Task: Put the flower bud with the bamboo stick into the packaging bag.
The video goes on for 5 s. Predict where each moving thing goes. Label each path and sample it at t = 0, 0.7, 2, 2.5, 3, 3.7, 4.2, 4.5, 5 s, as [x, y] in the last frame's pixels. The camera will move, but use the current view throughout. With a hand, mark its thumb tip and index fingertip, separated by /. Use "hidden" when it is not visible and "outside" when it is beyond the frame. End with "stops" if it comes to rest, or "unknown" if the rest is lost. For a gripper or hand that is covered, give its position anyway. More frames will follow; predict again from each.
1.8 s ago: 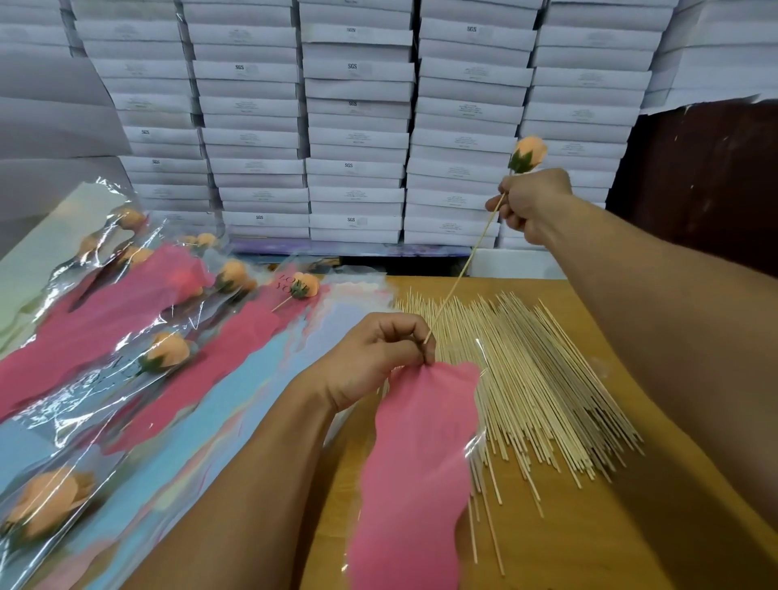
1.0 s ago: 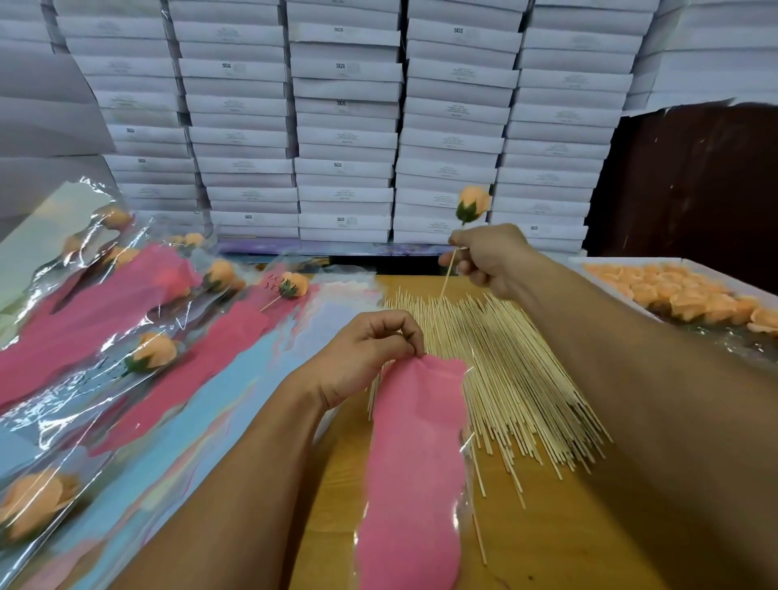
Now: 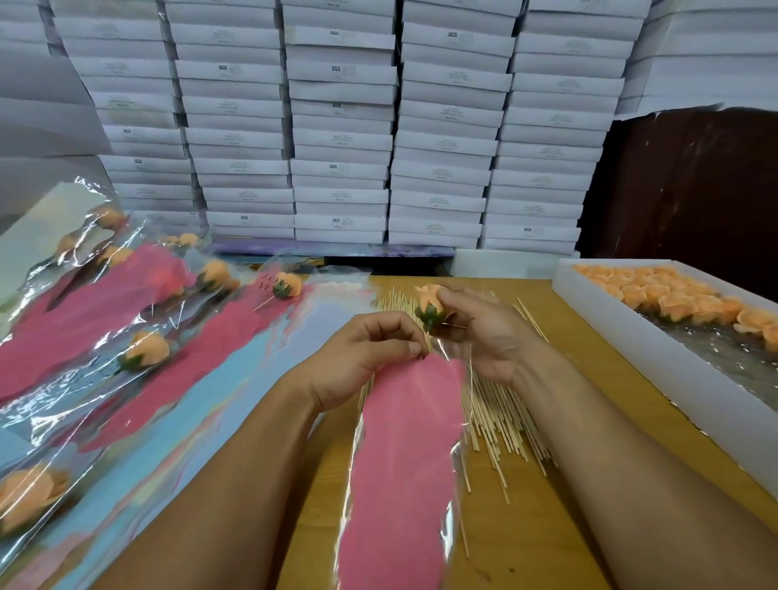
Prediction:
pink packaging bag: [404, 474] [407, 468] [377, 419] [353, 384] [287, 373] outside outside [16, 304] outside
left hand: [419, 349]/[426, 351] [409, 317]/[412, 322] [389, 402]/[378, 423] [366, 355]/[358, 368] [330, 326]/[323, 318] [25, 274]/[25, 245] [20, 322]/outside [84, 337]/[27, 351] [78, 343]/outside
right hand: [434, 292]/[425, 291] [416, 283]/[410, 318] [471, 296]/[488, 292] [363, 339]/[365, 361] [314, 399]/[325, 415] [339, 366]/[329, 375] [338, 372]/[329, 380] [341, 367]/[332, 373] [353, 355]/[341, 363]

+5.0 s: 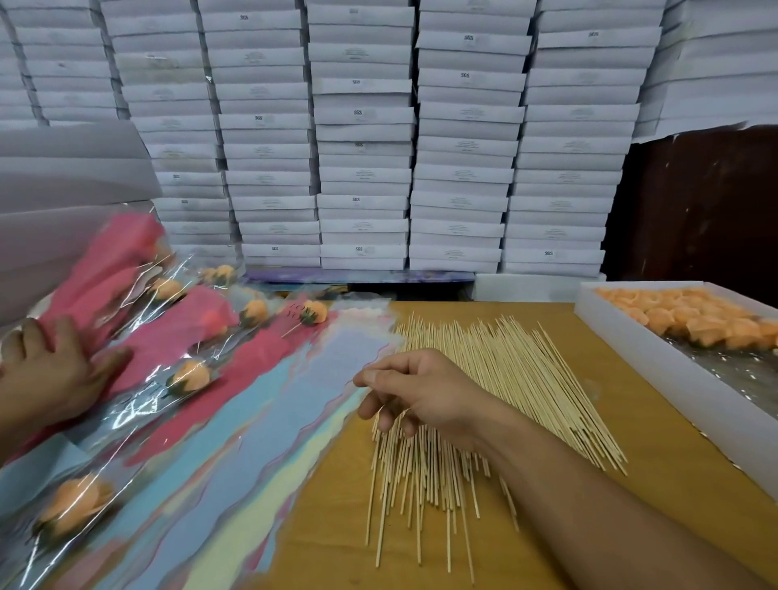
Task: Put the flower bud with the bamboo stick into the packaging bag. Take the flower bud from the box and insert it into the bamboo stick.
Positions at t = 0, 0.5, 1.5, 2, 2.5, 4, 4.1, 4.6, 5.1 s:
pink packaging bag: [67, 322] [127, 259] stops
orange flower bud: hidden hidden hidden hidden [699, 330] [431, 338] [430, 335] [428, 336] [412, 322]
left hand: [126, 365]/[63, 357] [233, 303]/[165, 270] [424, 348]/[410, 341] [438, 352]/[423, 346] [440, 352]/[430, 347] [444, 338]/[439, 350] [443, 334]/[438, 352] [440, 337]/[437, 353] [408, 323]/[427, 333]
right hand: [365, 378]/[355, 386] [381, 364]/[373, 371] [457, 338]/[453, 339] [696, 320]/[714, 312] [703, 349]/[720, 344] [480, 358]/[492, 364] [471, 356]/[486, 359] [479, 351]/[483, 357] [462, 338]/[449, 352]

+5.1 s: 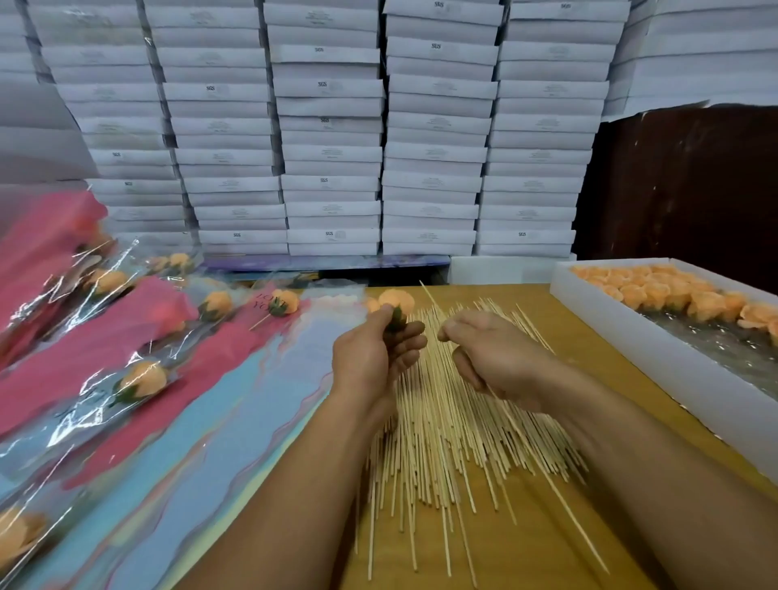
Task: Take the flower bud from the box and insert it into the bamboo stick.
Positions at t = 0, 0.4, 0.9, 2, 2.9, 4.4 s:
orange flower bud: [393, 308] [380, 301] [380, 290] [381, 290] [381, 290] [418, 295]
bamboo stick: [513, 426] [474, 445] [479, 449] [478, 453] [480, 452] [503, 452]
light blue packaging bag: [253, 440] [253, 440] [253, 440] [253, 440] [253, 440] [247, 426]
left hand: [389, 310]/[409, 319] [376, 301]/[403, 306] [379, 291]/[410, 294] [384, 294]/[406, 298] [388, 296]/[405, 299] [313, 363]/[313, 347]
right hand: [447, 323]/[434, 339] [428, 364]/[392, 348] [402, 347]/[370, 325] [407, 343]/[377, 311] [411, 342]/[383, 326] [442, 335]/[422, 341]

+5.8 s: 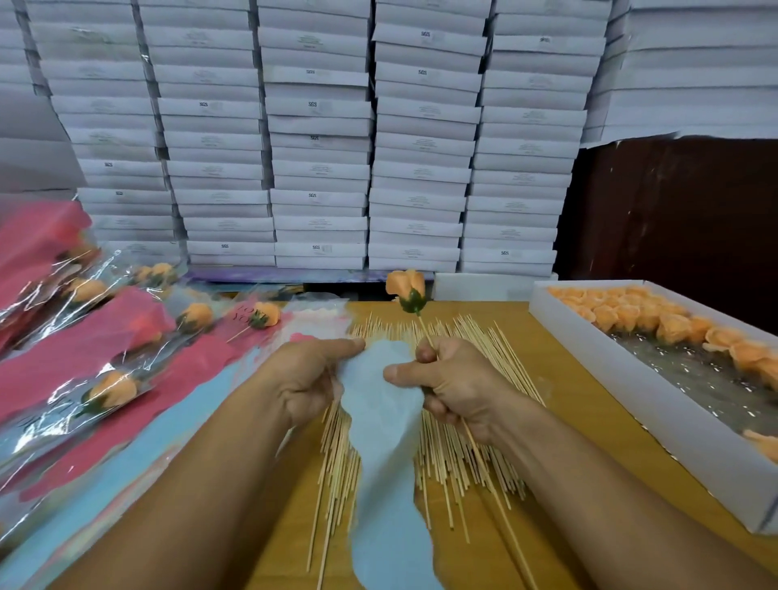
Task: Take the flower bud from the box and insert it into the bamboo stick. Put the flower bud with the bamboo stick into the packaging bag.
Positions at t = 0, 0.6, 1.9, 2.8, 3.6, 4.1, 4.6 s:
orange flower bud: [407, 290] [406, 296] [441, 259] [453, 232] [372, 295] [367, 291] [393, 332]
bamboo stick: [475, 448] [480, 448] [445, 400] [425, 337] [379, 326] [375, 330] hidden
light blue packaging bag: [388, 462] [398, 474] [365, 498] [340, 524] [368, 485] [363, 488] [348, 507]
left hand: [365, 349]/[370, 354] [359, 362]/[361, 364] [372, 367]/[374, 373] [385, 403]/[387, 402] [369, 348]/[375, 351] [371, 352]/[384, 349] [386, 372]/[391, 372]
right hand: [384, 368]/[423, 360] [385, 391]/[426, 365] [437, 290]/[423, 306] [445, 267]/[428, 275] [369, 342]/[358, 362] [377, 328]/[344, 323] [396, 321]/[386, 315]

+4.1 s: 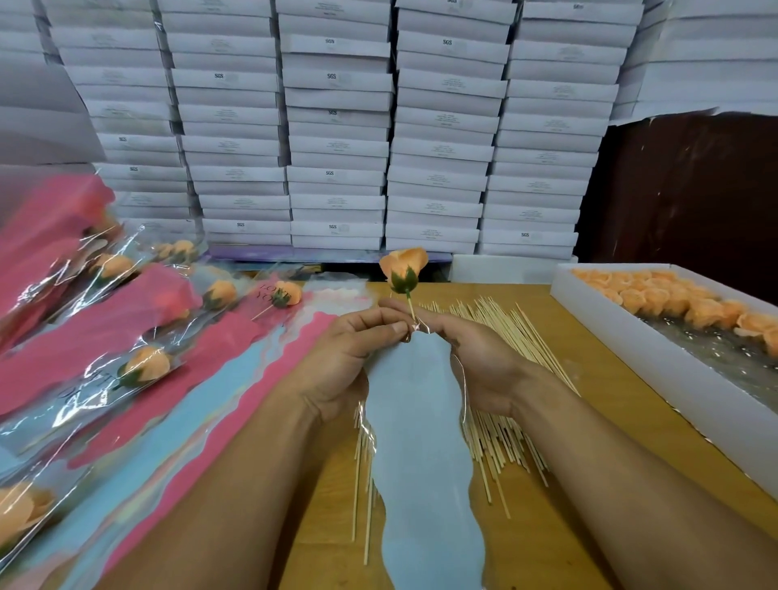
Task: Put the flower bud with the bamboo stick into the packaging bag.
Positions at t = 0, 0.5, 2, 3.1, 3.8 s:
orange flower bud: [404, 269] [428, 311] hidden hidden hidden
light blue packaging bag: [423, 462] [412, 479] [491, 472] [405, 426] [387, 378]
left hand: [409, 331]/[419, 328] [425, 350]/[431, 350] [414, 314]/[416, 322] [439, 391]/[441, 392] [392, 312]/[394, 315]
right hand: [413, 307]/[379, 301] [430, 301]/[421, 293] [414, 340]/[400, 348] [496, 282]/[488, 291] [383, 378]/[397, 389]

